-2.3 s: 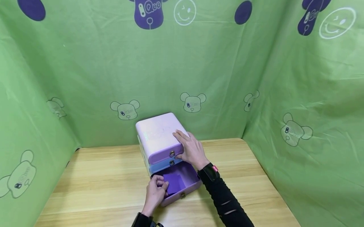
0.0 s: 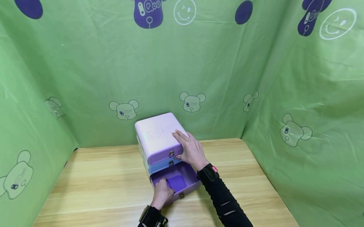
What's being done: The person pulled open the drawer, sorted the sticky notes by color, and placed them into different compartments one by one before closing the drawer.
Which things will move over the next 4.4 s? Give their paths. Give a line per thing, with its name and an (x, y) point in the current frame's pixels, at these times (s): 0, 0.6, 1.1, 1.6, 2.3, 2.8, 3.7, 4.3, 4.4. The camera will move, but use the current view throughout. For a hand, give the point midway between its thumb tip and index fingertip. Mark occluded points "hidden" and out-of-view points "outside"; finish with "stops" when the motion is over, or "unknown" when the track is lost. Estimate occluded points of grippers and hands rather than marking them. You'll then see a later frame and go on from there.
left hand: (179, 186) (180, 179) (182, 182) (172, 185) (171, 182) (170, 183) (169, 181) stops

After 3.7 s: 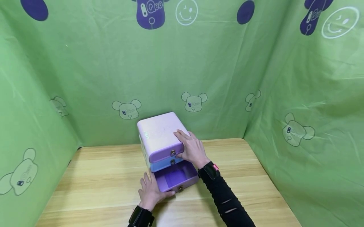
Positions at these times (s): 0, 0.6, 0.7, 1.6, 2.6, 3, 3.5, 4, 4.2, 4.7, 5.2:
lilac plastic drawer: (175, 178) (174, 176) (175, 176) (172, 171) (171, 170) stops
left hand: (171, 180) (170, 178) (170, 177) (167, 168) (165, 164) stops

